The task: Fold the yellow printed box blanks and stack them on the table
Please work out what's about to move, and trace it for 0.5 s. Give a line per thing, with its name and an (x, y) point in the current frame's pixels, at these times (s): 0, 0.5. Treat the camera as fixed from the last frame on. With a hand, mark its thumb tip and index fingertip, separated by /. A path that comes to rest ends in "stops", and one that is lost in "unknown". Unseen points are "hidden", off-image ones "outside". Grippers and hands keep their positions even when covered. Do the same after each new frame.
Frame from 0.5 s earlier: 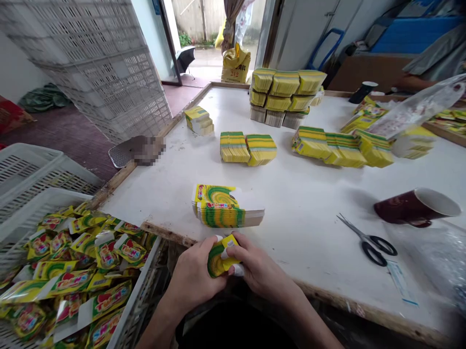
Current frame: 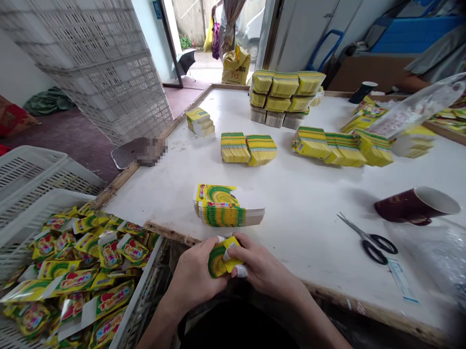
yellow printed box blank: (224, 257) (206, 246)
left hand: (227, 270)/(222, 243) (204, 264)/(196, 232)

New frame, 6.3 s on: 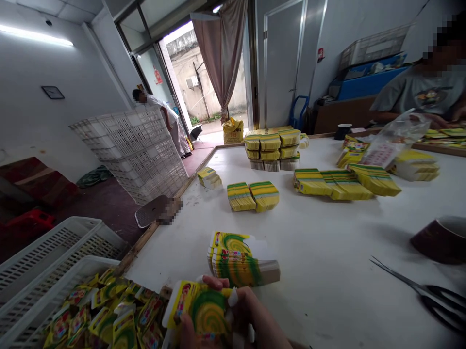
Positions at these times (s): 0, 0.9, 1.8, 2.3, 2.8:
yellow printed box blank: (202, 310) outside (245, 329) (239, 313) (204, 296)
left hand: (184, 306)/(206, 281) (183, 333)/(207, 274) (257, 337)/(236, 287) (242, 333)/(232, 292) (219, 311)/(198, 286)
right hand: (226, 343)/(231, 318) (262, 327)/outside (248, 331)/(232, 295) (260, 327)/(240, 321) (246, 300)/(244, 265)

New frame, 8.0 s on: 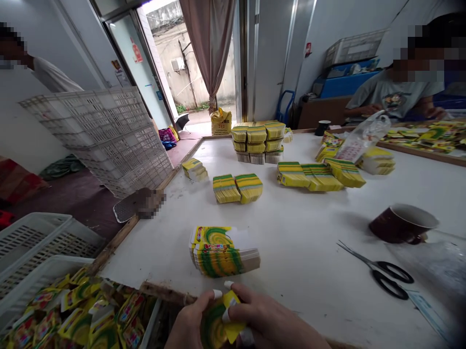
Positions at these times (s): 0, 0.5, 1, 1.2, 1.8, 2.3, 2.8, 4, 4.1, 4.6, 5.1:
yellow printed box blank: (220, 321) (170, 295) hidden hidden hidden hidden hidden hidden hidden hidden hidden
yellow printed box blank: (217, 237) (217, 237) (211, 238) (200, 258) (203, 292) (215, 308) (238, 325) (107, 328) (100, 328) hidden hidden
yellow printed box blank: hidden hidden hidden (209, 238) (209, 238) (209, 238) (209, 238) (209, 238) (209, 238) (202, 250) (189, 302)
left hand: (230, 343)/(225, 301) (180, 308)/(169, 280) (144, 300)/(167, 284) (156, 313)/(176, 280) (190, 296)/(192, 284) outside/(222, 286) outside/(239, 308) (101, 348)/(138, 294) outside/(137, 294) (158, 313)/(178, 283) (187, 329)/(198, 285)
right hand: (240, 337)/(221, 328) (238, 297)/(233, 262) (233, 249)/(223, 235) (223, 272)/(218, 251) (212, 306)/(211, 297) (226, 323)/(219, 333) (231, 306)/(222, 286) (233, 263)/(231, 244) (234, 255)/(231, 239) (226, 268)/(219, 246) (205, 333)/(206, 304)

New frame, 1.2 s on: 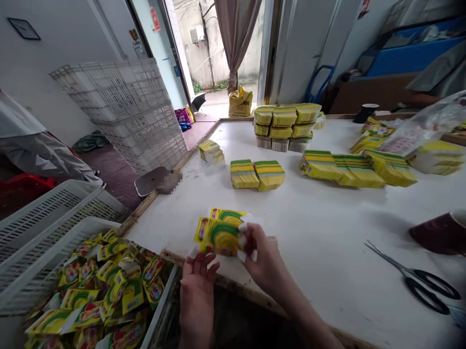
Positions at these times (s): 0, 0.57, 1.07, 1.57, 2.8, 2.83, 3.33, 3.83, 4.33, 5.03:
yellow printed box blank: (220, 237) (223, 267) (234, 284) (256, 302) (138, 281) (133, 280) hidden hidden hidden hidden
yellow printed box blank: (229, 215) (229, 215) (229, 215) (229, 215) (229, 215) (229, 215) (222, 230) (210, 274) (223, 280) (233, 308)
left hand: (181, 278)/(196, 252) (211, 269)/(211, 258) (252, 336)/(239, 265) (259, 327)/(257, 287) (136, 298)/(163, 258) (127, 298)/(162, 259) (182, 278)/(197, 255) (210, 297)/(217, 260) (213, 280)/(221, 278) outside/(242, 272)
right hand: (241, 252)/(238, 232) (232, 281)/(230, 273) (245, 299)/(238, 305) (250, 284)/(239, 265) (253, 246)/(251, 228) (253, 239)/(251, 223) (244, 249)/(238, 228) (225, 303)/(224, 278) (235, 299)/(241, 292) (255, 301)/(245, 312)

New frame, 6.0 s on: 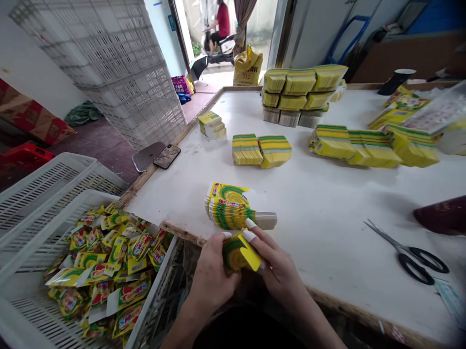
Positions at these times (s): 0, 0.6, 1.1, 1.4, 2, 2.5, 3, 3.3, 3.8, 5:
yellow printed box blank: (229, 194) (229, 194) (230, 196) (214, 228) (224, 249) (230, 265) (251, 272) (234, 260) (233, 256) hidden
left hand: (238, 265)/(233, 238) (239, 270)/(232, 239) (167, 236)/(186, 227) (194, 250)/(205, 230) (211, 254)/(216, 237) (242, 304)/(232, 235) (252, 279)/(243, 245) (246, 274)/(241, 246) (238, 270)/(227, 238) (156, 242)/(180, 227)
right hand: (252, 256)/(235, 234) (242, 266)/(241, 236) (253, 207)/(241, 192) (236, 237)/(236, 212) (227, 272)/(228, 255) (242, 273)/(234, 272) (239, 252)/(229, 237) (238, 271)/(228, 237) (248, 267)/(230, 260) (253, 208)/(245, 191)

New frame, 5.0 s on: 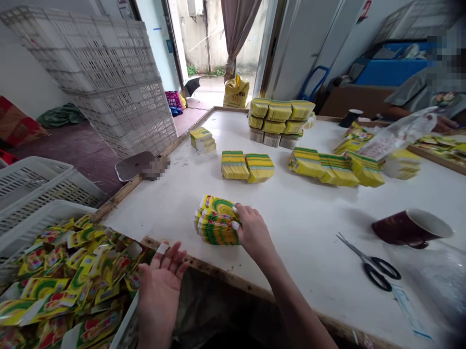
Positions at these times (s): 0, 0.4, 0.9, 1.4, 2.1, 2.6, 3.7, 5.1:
yellow printed box blank: (221, 207) (224, 212) (229, 221) (218, 216) (203, 248) (219, 247) (231, 276) (229, 277)
stack of flat yellow box blanks: (219, 223) (221, 225) (226, 230) (218, 226) stops
left hand: (139, 259)/(165, 242) (229, 237)/(222, 193) (228, 241)/(229, 218) (189, 254)/(168, 218) (170, 257)/(202, 236) (208, 245)/(213, 241) (244, 290)/(238, 249) (230, 295)/(232, 267)
right hand: (240, 222)/(233, 205) (242, 224)/(232, 209) (248, 237)/(232, 217) (236, 232)/(237, 212) (210, 279)/(215, 250) (225, 270)/(225, 255) (254, 268)/(265, 229) (238, 293)/(226, 274)

